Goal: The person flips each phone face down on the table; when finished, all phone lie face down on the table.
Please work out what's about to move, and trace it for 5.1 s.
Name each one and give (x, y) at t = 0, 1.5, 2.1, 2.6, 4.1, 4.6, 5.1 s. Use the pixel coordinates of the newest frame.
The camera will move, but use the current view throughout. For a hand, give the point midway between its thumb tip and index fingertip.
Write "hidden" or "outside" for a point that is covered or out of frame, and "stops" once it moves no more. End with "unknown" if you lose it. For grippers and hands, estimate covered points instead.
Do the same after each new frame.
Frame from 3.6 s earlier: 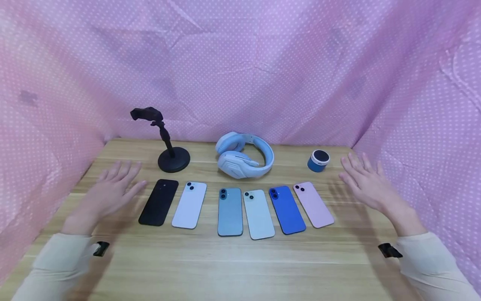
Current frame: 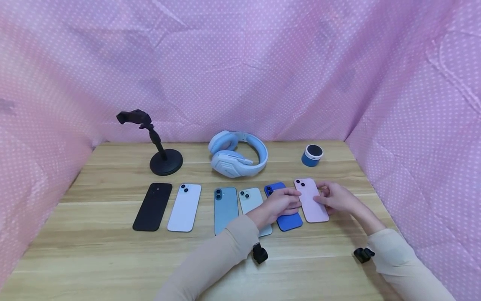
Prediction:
left hand: (300, 198) (304, 196) (301, 194) (301, 193) (302, 190) (304, 191) (310, 195)

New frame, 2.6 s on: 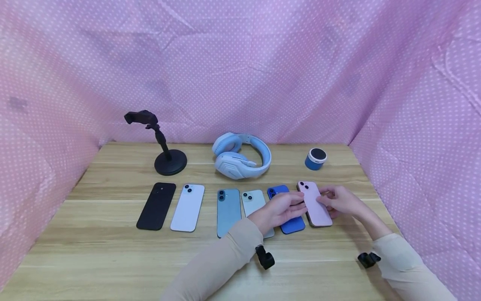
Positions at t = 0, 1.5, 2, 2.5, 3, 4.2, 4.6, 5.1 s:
pink smartphone: (315, 203) (317, 201) (317, 201) (319, 200) (321, 200) stops
left hand: (304, 196) (305, 193) (307, 194) (313, 198) (316, 200) (313, 201) stops
right hand: (318, 198) (314, 196) (314, 195) (316, 194) (321, 193) (332, 192) (331, 194) (328, 199)

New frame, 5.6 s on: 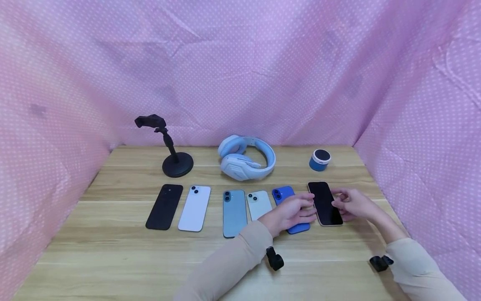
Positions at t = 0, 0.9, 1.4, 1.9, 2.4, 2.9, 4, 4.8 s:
left hand: (314, 201) (284, 195) (276, 195) (278, 197) (279, 201) (279, 200) (276, 200) (275, 198)
right hand: (333, 200) (309, 195) (299, 200) (296, 200) stops

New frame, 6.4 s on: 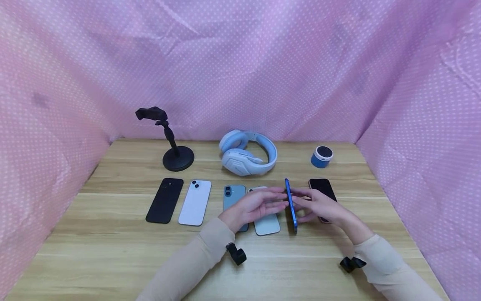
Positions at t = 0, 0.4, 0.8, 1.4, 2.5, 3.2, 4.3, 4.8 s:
left hand: (280, 193) (284, 193) (285, 193) (285, 194) (282, 195) (281, 195) (280, 195) (258, 197)
right hand: (290, 196) (292, 195) (294, 193) (296, 193) (303, 192) (304, 192) (306, 194) (298, 188)

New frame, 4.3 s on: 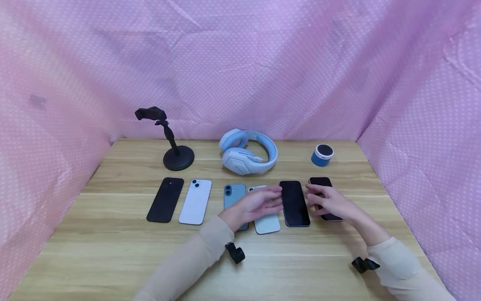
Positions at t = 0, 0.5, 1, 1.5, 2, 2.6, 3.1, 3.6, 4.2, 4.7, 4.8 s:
left hand: (279, 193) (257, 195) (246, 198) stops
right hand: (306, 193) (297, 187) (277, 196) (271, 203) stops

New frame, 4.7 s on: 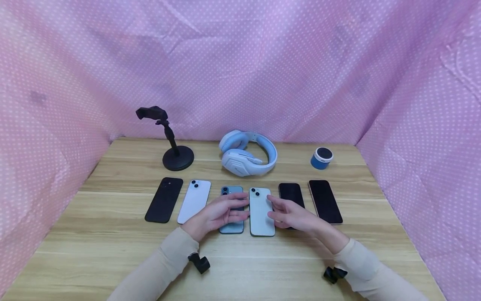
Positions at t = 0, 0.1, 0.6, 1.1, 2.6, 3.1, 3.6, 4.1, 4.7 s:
left hand: (244, 199) (244, 199) (244, 199) (245, 197) (255, 199) (259, 202) (260, 203) (257, 201) (254, 199)

